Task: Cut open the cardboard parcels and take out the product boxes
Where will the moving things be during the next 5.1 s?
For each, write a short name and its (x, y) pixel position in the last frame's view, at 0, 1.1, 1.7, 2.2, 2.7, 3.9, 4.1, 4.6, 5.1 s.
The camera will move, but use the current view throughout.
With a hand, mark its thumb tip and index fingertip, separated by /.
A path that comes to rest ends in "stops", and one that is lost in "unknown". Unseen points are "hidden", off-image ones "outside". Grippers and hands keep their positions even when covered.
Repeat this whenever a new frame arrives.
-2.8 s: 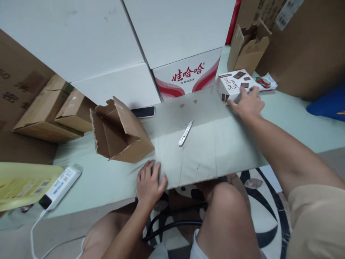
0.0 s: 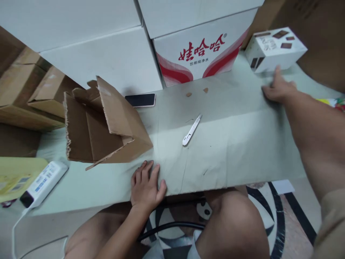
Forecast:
white chocolate-print product box: (275, 50) (236, 65) (236, 65) (236, 65) hidden hidden hidden hidden hidden
open empty cardboard box: (107, 126) (107, 126) (164, 124) (192, 78) (213, 45) hidden hidden hidden hidden
white utility knife: (192, 130) (192, 130) (192, 130) (192, 130) (192, 130) (132, 125) (77, 111) (60, 110) (64, 117)
narrow taped cardboard parcel: (53, 94) (53, 94) (53, 94) (53, 94) (53, 94) (53, 94) (53, 94) (59, 99) (60, 99)
left hand: (160, 179)/(158, 167) (167, 187)/(172, 182) (166, 186)/(169, 186) (166, 169)/(169, 172) (163, 167)/(166, 172) (108, 173)/(108, 178) (102, 170)/(99, 176) (99, 170)/(94, 174) (95, 170)/(88, 176)
right hand: (261, 86)/(273, 70) (126, 145)/(130, 178) (264, 171)/(243, 151) unknown

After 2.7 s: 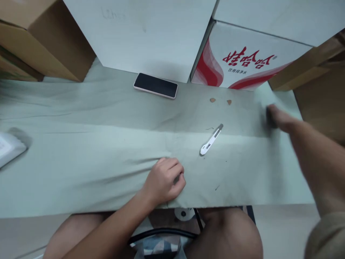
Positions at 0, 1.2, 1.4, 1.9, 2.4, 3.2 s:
white utility knife: (211, 140) (161, 115) (93, 69) (39, 53) (44, 65) (194, 153)
narrow taped cardboard parcel: (51, 36) (51, 36) (51, 36) (42, 34) (46, 35) (149, 114)
left hand: (179, 173)/(181, 179) (120, 174)/(119, 182) (109, 168)/(104, 177) (103, 166)/(96, 172) (99, 166)/(88, 175) (3, 171)/(3, 179)

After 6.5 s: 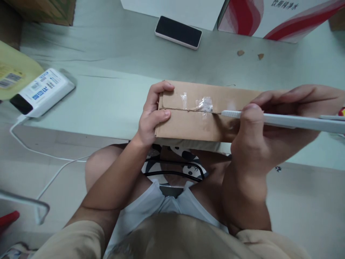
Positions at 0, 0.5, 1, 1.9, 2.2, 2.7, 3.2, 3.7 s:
white utility knife: (283, 121) (302, 123) outside (243, 100) stops
narrow taped cardboard parcel: (208, 113) (208, 114) (212, 114) (184, 115) (178, 117) (176, 121) (182, 126) (180, 115)
white and teal lint remover box: hidden hidden hidden (185, 107) (175, 116) (172, 133) (180, 131) (181, 116)
left hand: (168, 115)/(170, 91) (169, 120)/(151, 74) (153, 109)/(153, 82) (109, 98)/(144, 108) (85, 111)/(135, 118) (56, 80)/(99, 104) unknown
right hand: (248, 102)/(271, 113) (273, 107)/(300, 111) outside (232, 110)/(236, 99) (256, 114)/(262, 121) (226, 159)/(205, 156) (220, 153)/(214, 149) (225, 121)/(217, 116)

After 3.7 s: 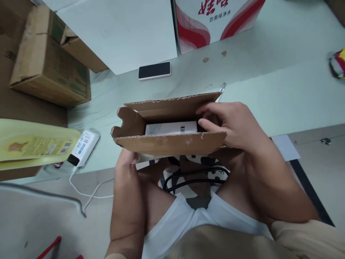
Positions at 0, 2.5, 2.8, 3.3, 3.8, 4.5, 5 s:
narrow taped cardboard parcel: (170, 128) (163, 84) (145, 86) (129, 85) (139, 89) (102, 94) (135, 81)
white and teal lint remover box: (171, 129) hidden (196, 99) (213, 81) (201, 89) (207, 92) (207, 94)
left hand: (140, 128)/(138, 128) (143, 155)/(111, 116) (100, 141)/(102, 118) (109, 119)/(132, 117) (160, 130)/(155, 126) (90, 122)/(89, 126) (116, 140)/(92, 130)
right hand: (199, 120)/(196, 118) (194, 111)/(171, 114) (192, 106)/(172, 110) (233, 85)/(193, 83) (227, 87)/(191, 87) (231, 92)/(205, 86) (226, 89)/(205, 86)

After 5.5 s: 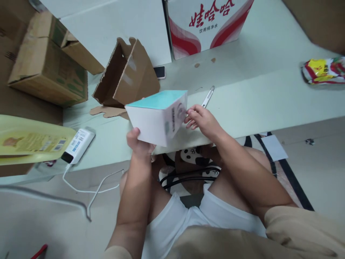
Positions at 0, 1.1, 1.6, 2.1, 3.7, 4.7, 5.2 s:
narrow taped cardboard parcel: (127, 78) (127, 78) (127, 78) (127, 78) (127, 78) (103, 88) (273, 34)
white and teal lint remover box: (158, 117) (180, 92) (174, 60) (188, 88) (253, 8) stops
left hand: (137, 128)/(150, 104) (167, 245)/(145, 160) unknown
right hand: (188, 106)/(186, 112) outside/(201, 165) (181, 155)/(183, 98) (201, 179)/(218, 133) (238, 70)/(248, 60) (127, 103)/(137, 103) (332, 75)/outside

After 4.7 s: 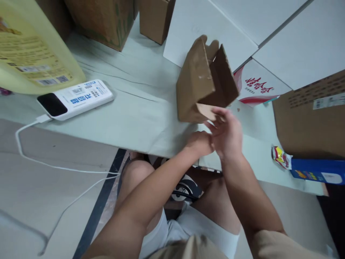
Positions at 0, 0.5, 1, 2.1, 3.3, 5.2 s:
white utility knife: (229, 134) (229, 134) (229, 134) (204, 121) outside (302, 164)
narrow taped cardboard parcel: (205, 81) (298, 130) (294, 106) (279, 112) stops
larger taped cardboard parcel: (102, 20) (102, 20) (102, 20) (102, 20) (111, 6) (225, 133)
left hand: (213, 145)/(211, 145) (216, 150)/(212, 153) (212, 142)/(207, 147) (186, 113)/(182, 122) (165, 98)/(160, 108) (224, 130)/(210, 108)
right hand: (221, 110)/(216, 112) (307, 166)/(317, 161) (280, 125)/(289, 122) (200, 116)/(202, 110) (121, 11)/(122, 4) (253, 153)/(254, 142)

